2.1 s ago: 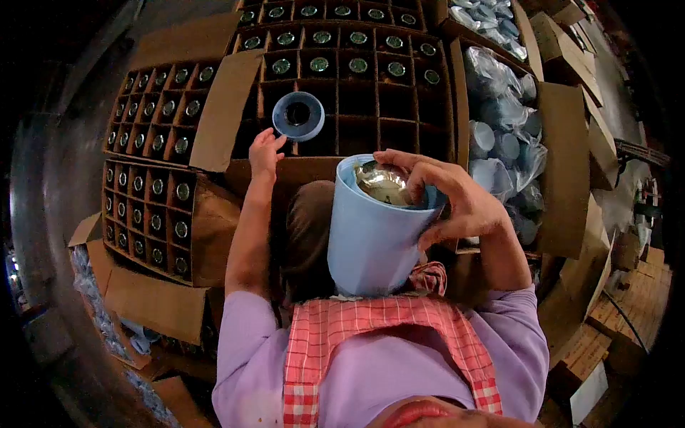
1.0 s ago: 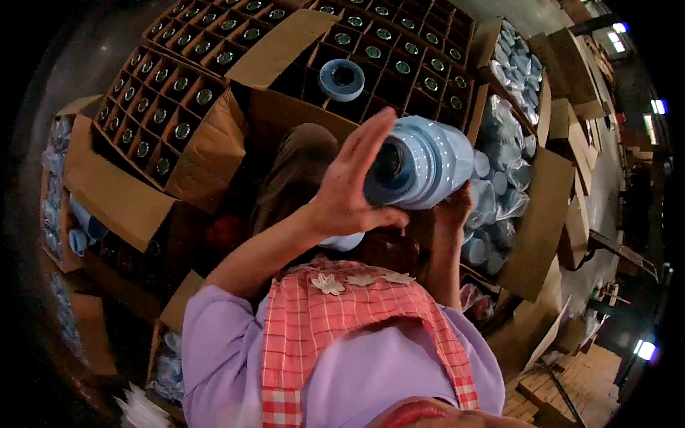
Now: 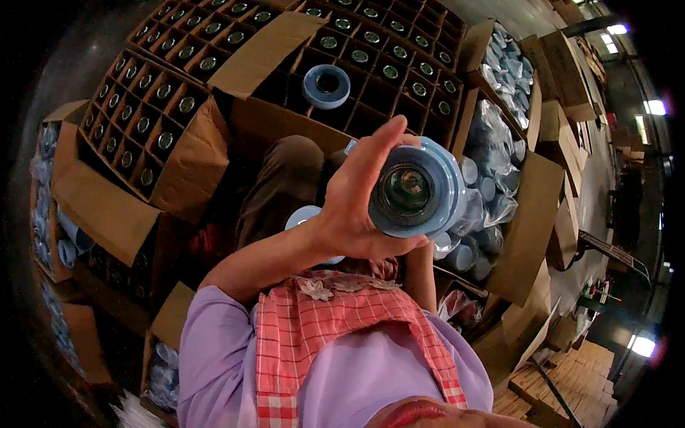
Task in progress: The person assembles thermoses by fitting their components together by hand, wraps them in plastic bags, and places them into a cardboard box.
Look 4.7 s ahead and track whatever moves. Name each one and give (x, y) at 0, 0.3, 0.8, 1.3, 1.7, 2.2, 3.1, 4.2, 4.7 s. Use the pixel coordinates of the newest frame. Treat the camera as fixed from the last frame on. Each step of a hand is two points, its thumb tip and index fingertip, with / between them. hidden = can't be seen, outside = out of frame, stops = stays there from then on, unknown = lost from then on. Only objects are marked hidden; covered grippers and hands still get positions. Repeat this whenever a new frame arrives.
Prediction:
light blue thermos body with handle: (417, 186) (406, 189) (347, 159) (302, 155) (312, 152) (275, 135) (205, 82) (304, 106) (319, 120)
light blue threaded base cap: (326, 87) (326, 87) (326, 87) (326, 87) (326, 87) (326, 87) (361, 96) (380, 182) (388, 176)
left hand: (421, 235)/(389, 113) (405, 238)/(387, 118) (283, 187)/(268, 125) (219, 154)/(241, 135) (233, 163)/(244, 139) (200, 150)/(216, 135) (218, 118)/(230, 114) (304, 145)/(324, 138) (302, 149)/(326, 143)
right hand: (438, 182)/(415, 166) (428, 183)/(409, 167) (398, 164)/(396, 145) (357, 198)/(367, 136) (365, 179)/(380, 127) (332, 132)/(327, 93) (368, 108)/(375, 75) (386, 211)/(400, 165) (417, 172)/(421, 168)

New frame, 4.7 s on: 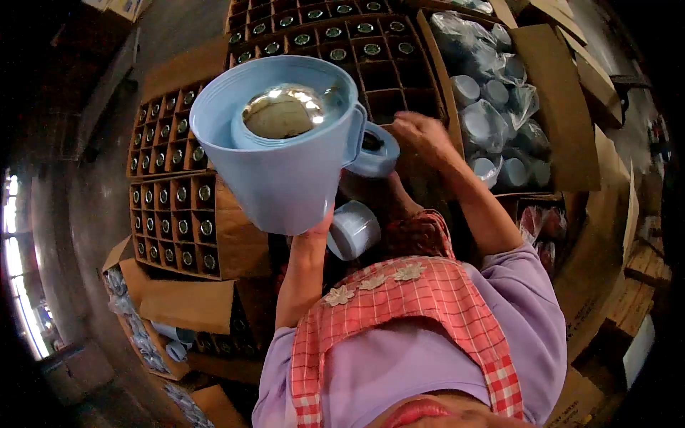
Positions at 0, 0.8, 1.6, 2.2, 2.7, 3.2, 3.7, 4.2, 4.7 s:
light blue thermos body with handle: (283, 148) (251, 175) (300, 177) (306, 171) (322, 166) (308, 162) (315, 160) (316, 154) (320, 155)
light blue threaded base cap: (372, 150) (402, 243) (359, 112) (360, 119) (376, 98) (363, 99) (366, 99) (368, 81) (371, 87)
left hand: (285, 178)/(301, 160) (234, 207)/(244, 186) (249, 206)/(260, 187) (258, 203)/(269, 185) (253, 219)/(254, 194) (241, 203)/(246, 188) (256, 198)/(260, 185) (261, 195)/(263, 182) (253, 196)/(259, 182)
right hand: (393, 129)/(399, 122) (435, 253)/(413, 229) (389, 173)/(383, 127) (391, 187)/(384, 132) (378, 106)/(375, 110) (401, 127)/(367, 107) (380, 98)/(366, 87) (390, 94)/(363, 83) (373, 82)/(353, 84)

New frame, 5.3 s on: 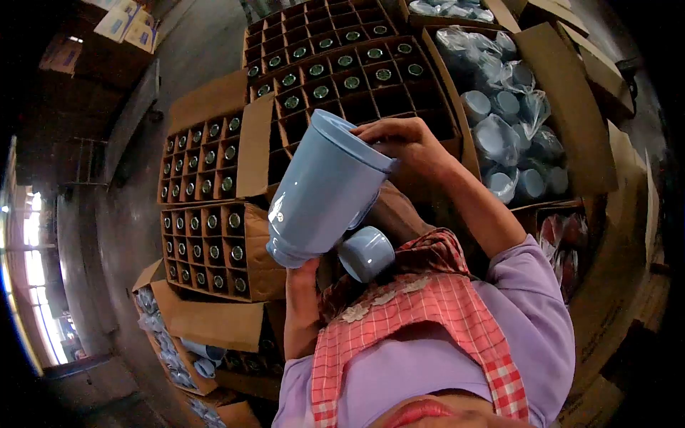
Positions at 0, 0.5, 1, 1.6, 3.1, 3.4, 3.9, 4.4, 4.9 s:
light blue thermos body with handle: (324, 193) (317, 187) (315, 196) (317, 190) (312, 187) (309, 189) (311, 195) (231, 216) (261, 176)
light blue threaded base cap: (354, 140) (340, 119) (321, 137) (342, 120) (325, 126) (312, 135) (328, 117) (348, 163) (343, 186)
left hand: (293, 225)/(302, 213) (298, 226)/(307, 213) (304, 226)/(314, 212) (263, 231)/(270, 213) (288, 224)/(298, 206) (287, 224)/(298, 205) (285, 227)/(296, 208) (284, 206)/(298, 177) (292, 198)/(306, 183)
right hand: (374, 145)/(360, 140) (352, 126)/(351, 128) (383, 172)/(348, 140) (395, 137)/(360, 129) (349, 157)/(335, 126) (366, 165)/(340, 132) (355, 126)/(351, 103) (378, 133)/(363, 133) (372, 181)/(347, 163)

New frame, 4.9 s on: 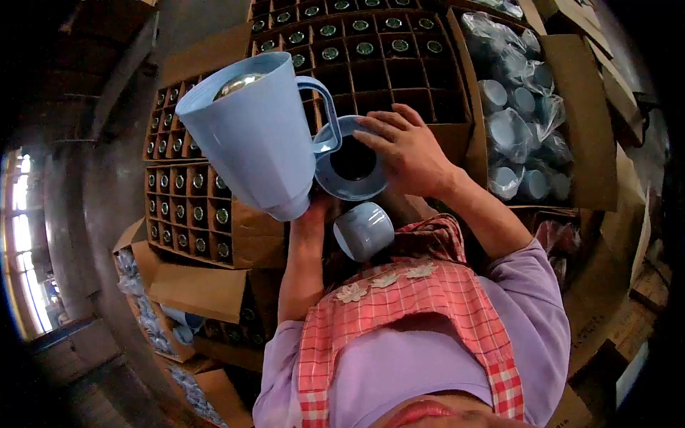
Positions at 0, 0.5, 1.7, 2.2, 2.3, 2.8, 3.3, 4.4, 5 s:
light blue thermos body with handle: (257, 137) (294, 130) (298, 126) (304, 126) (298, 133) (335, 160) (303, 178) (288, 190) (271, 202)
light blue threaded base cap: (351, 158) (355, 170) (354, 179) (359, 175) (357, 169) (410, 198) (440, 141) (385, 222) (384, 212)
left hand: (289, 164)/(307, 148) (304, 174)/(306, 156) (326, 179)/(313, 156) (303, 170)/(310, 154) (296, 171)/(303, 157) (299, 188)/(308, 169) (269, 207)/(278, 186) (239, 210)/(247, 190) (231, 211)/(241, 191)
right hand: (385, 157)/(360, 133) (366, 179)/(363, 148) (359, 186)/(352, 144) (352, 165)/(377, 145) (381, 116)/(393, 110) (426, 166)/(405, 148) (482, 135)/(464, 127) (338, 181)/(308, 128) (410, 252)/(399, 220)

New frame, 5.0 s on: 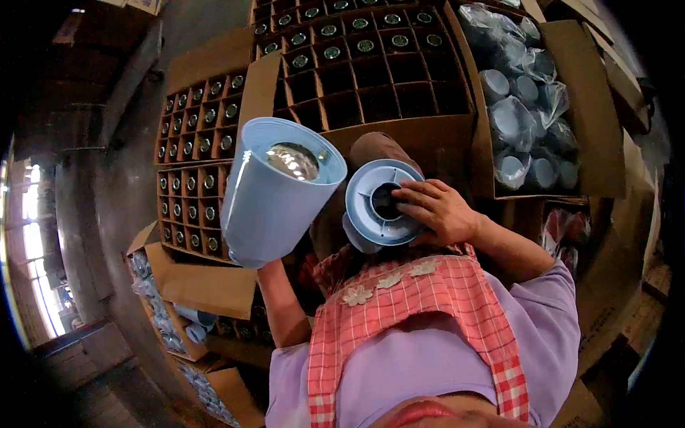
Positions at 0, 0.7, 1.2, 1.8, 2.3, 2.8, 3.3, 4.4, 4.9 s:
light blue thermos body with handle: (276, 195) (303, 196) (306, 190) (330, 176) (332, 167) (344, 171) (344, 167) (346, 172) (345, 164)
light blue threaded base cap: (386, 201) (355, 139) (351, 146) (379, 110) (380, 102) (378, 104) (390, 99) (424, 134) (424, 116)
left hand: (238, 205)/(247, 186) (252, 208)/(264, 190) (256, 205)/(270, 189) (259, 213)/(255, 190) (260, 202)/(258, 188) (287, 204)/(278, 189) (285, 192)/(274, 175) (260, 192)/(271, 178) (272, 191)/(273, 174)
right hand: (415, 241)/(402, 209) (384, 192)/(378, 149) (381, 208)/(381, 156) (372, 89)/(368, 107) (390, 99)/(380, 106) (393, 96)/(375, 107) (413, 100)/(389, 112) (418, 141)/(408, 127) (423, 119)/(413, 104)

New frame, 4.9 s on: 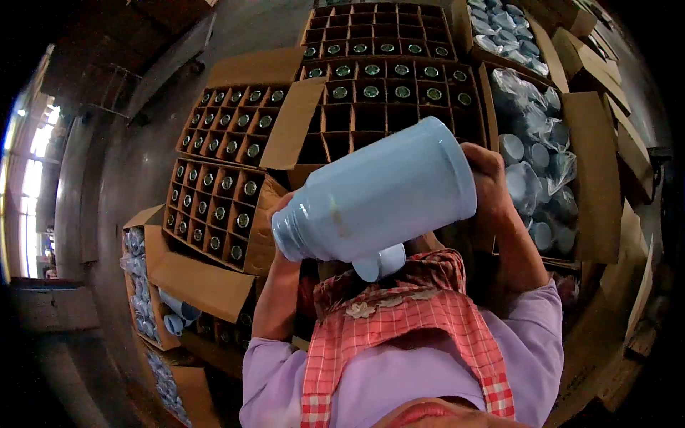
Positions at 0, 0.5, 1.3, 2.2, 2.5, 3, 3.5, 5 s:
light blue thermos body with handle: (377, 193) (382, 205) (406, 193) (283, 204) (279, 196) (301, 167) (323, 192) (368, 204)
light blue thermos cup: (379, 263) (379, 263) (379, 263) (372, 261) (396, 205) (384, 193) (363, 257) hidden
light blue threaded base cap: (453, 165) (459, 190) (480, 148) (244, 142) (236, 171) (240, 147) (276, 151) (360, 168)
left hand: (305, 202)/(308, 188) (306, 193)/(323, 187) (332, 199)/(330, 180) (258, 222)/(272, 203) (263, 222)/(271, 208) (282, 205)/(291, 192) (268, 209)/(272, 195) (364, 139)/(356, 121)
right hand: (449, 168)/(443, 154) (457, 196)/(456, 178) (479, 145)/(475, 139) (393, 278)/(363, 252) (401, 242)/(410, 183) (396, 217)/(393, 179) (458, 193)/(457, 193) (401, 127)/(396, 126)

